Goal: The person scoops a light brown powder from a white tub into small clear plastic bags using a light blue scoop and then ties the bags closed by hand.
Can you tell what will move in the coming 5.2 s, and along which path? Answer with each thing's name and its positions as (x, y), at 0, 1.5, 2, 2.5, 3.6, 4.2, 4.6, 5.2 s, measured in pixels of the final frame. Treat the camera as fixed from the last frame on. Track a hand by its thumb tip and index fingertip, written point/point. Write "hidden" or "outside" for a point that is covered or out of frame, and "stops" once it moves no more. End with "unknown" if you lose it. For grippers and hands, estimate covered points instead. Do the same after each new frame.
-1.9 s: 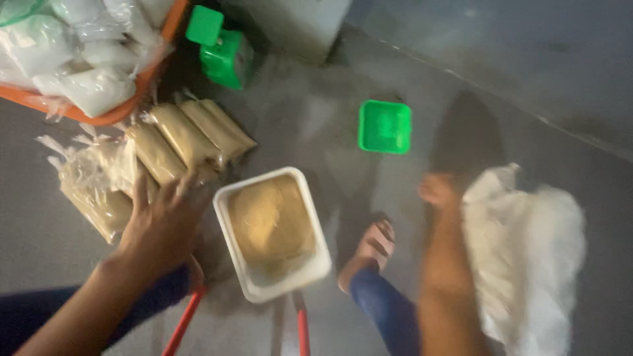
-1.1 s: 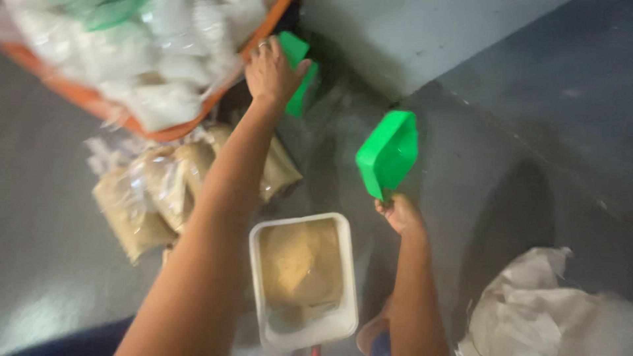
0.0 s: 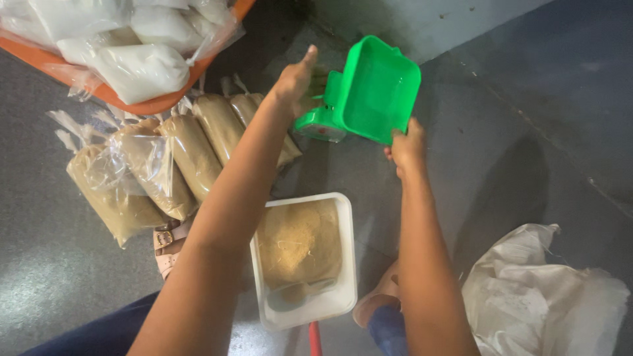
green plastic weighing tray: (379, 91) (379, 191) stops
left hand: (319, 53)/(330, 64) (275, 46)/(273, 52) (294, 250)/(294, 231) (347, 275)/(344, 249) (279, 332)/(281, 297) (284, 316)/(287, 287) (239, 286)/(250, 246) (209, 300)/(230, 248)
right hand: (393, 129)/(392, 122) (391, 168)/(402, 163) (335, 293)/(331, 293) (328, 262)/(324, 255) (343, 225)/(344, 217) (351, 235)/(352, 232) (584, 320)/(610, 318) outside

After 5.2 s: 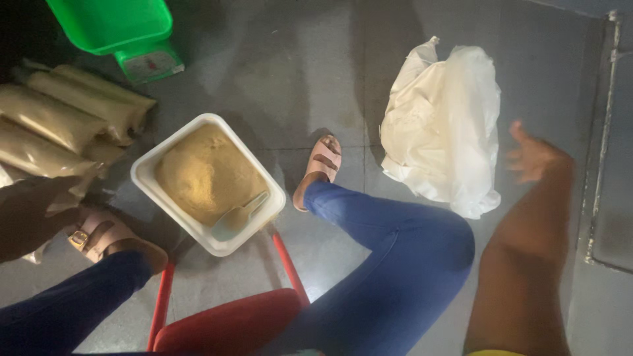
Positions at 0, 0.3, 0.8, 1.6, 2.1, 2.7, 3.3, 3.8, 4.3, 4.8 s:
small clear plastic bag: (21, 166) (21, 166) (21, 166) (21, 166) (21, 166) (21, 166) (21, 166) (24, 177) (183, 154) (187, 203)
left hand: (106, 208)/(106, 166) (109, 205)/(108, 156) (134, 193)/(131, 152) (150, 182)/(136, 155) (157, 169)/(151, 145) (232, 177)/(211, 161) (257, 111)/(268, 111) (35, 165)/outside (162, 137)/(185, 141) (157, 181)/(149, 163)
right hand: (508, 144)/(524, 137) (460, 127)/(471, 118) (236, 208)/(236, 209) (246, 195)/(248, 199) (441, 111)/(442, 115) (332, 115)/(337, 111) (268, 123)/(243, 134) (265, 126)/(269, 104) (208, 189)/(205, 170) (210, 187)/(200, 177)

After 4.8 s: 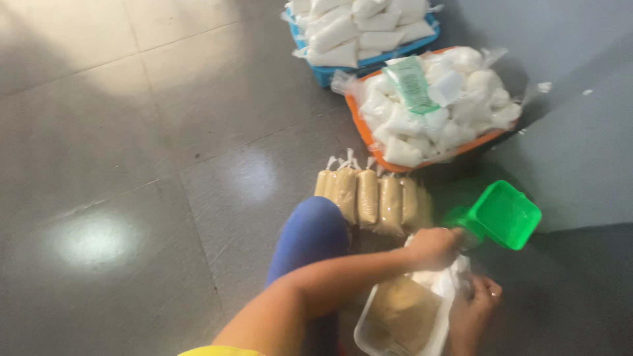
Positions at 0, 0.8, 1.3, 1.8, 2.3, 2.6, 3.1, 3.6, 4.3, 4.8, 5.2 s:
light blue scoop: hidden hidden hidden (410, 318) (409, 318) (422, 321) hidden hidden (451, 328) (448, 327) (451, 336)
small clear plastic bag: (447, 277) (471, 265) (469, 256) (464, 242) (464, 239) (476, 246) hidden hidden (440, 277) (423, 278) (425, 274)
left hand: (455, 256)/(461, 246) (479, 245)/(476, 247) (467, 259)/(464, 261) (476, 242)/(470, 246) (471, 237)/(465, 240) (480, 247)/(472, 248) (439, 253)/(432, 255) (424, 251)/(417, 256) (449, 275)/(443, 277) (433, 274)/(428, 276) (431, 274)/(427, 275)
right hand: (463, 286)/(469, 278) (462, 260)/(472, 253) (487, 285)/(483, 276) (422, 340)/(419, 333) (425, 338)/(421, 328) (426, 337)/(426, 332) (379, 243)/(381, 240) (381, 237)/(383, 231) (430, 339)/(436, 333) (423, 351)/(433, 342) outside/(433, 353)

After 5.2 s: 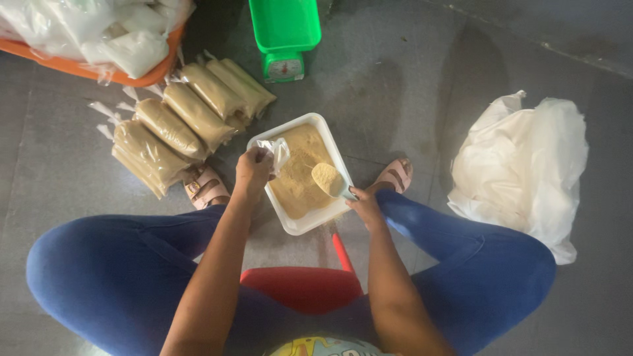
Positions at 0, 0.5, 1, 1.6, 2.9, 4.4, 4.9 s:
light blue scoop: (332, 182) (330, 187) (339, 189) (339, 189) (339, 189) (301, 170) (302, 169)
small clear plastic bag: (276, 154) (280, 136) (277, 131) (275, 130) (279, 149) (277, 161) (278, 166)
left hand: (272, 154)/(272, 157) (276, 139)/(273, 142) (273, 138)/(270, 141) (271, 135)/(268, 137) (270, 149)/(273, 150) (286, 155)/(287, 151) (293, 155)/(295, 156)
right hand: (346, 203)/(349, 189) (352, 202)/(352, 195) (316, 169)/(318, 169) (336, 169)/(337, 169) (458, 155)/(463, 149) (322, 184)/(320, 164) (324, 175)/(326, 172)

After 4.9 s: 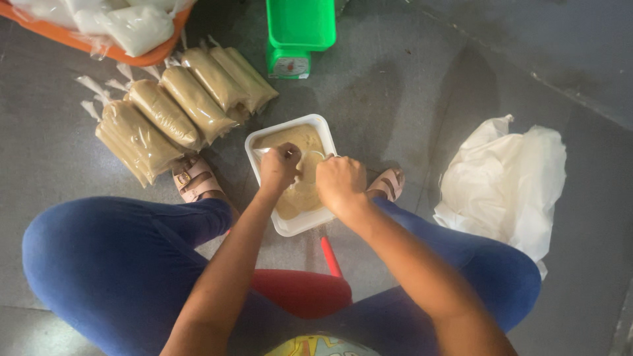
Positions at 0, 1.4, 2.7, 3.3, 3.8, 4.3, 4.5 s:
light blue scoop: (312, 167) (321, 169) (317, 163) (323, 169) (315, 169) (326, 161) (313, 170)
left hand: (299, 153)/(300, 154) (289, 153)/(288, 156) (285, 153)/(286, 155) (281, 148)/(282, 148) stops
right hand: (330, 175)/(331, 172) (339, 178)/(337, 169) (407, 181)/(407, 169) (339, 182)/(338, 173) (319, 192)/(325, 185) (340, 185)/(348, 171) (332, 189)/(337, 170)

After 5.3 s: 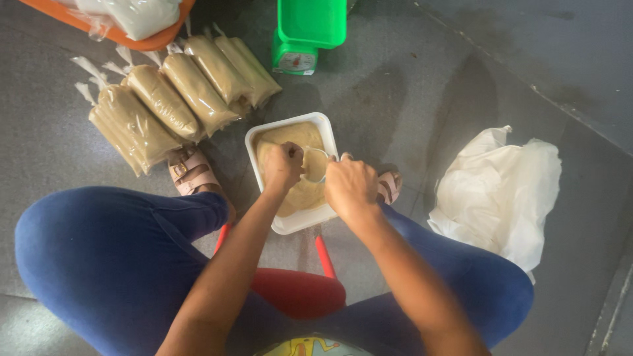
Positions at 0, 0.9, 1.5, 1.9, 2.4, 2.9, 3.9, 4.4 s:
light blue scoop: (316, 164) (295, 189) (323, 185) (321, 172) (314, 164) (317, 163) (287, 194) (287, 194)
left hand: (300, 151)/(302, 155) (293, 146)/(293, 148) (293, 154)/(294, 153) (298, 153)/(299, 151) (300, 154)/(303, 154) (296, 149)/(299, 149) (284, 149)/(286, 150) (283, 151)/(285, 150)
right hand: (335, 170)/(337, 169) (306, 201)/(312, 190) (342, 202)/(343, 190) (341, 190)/(341, 175) (332, 175)/(332, 170) (341, 170)/(339, 167) (302, 165)/(307, 166) (313, 167)/(314, 168)

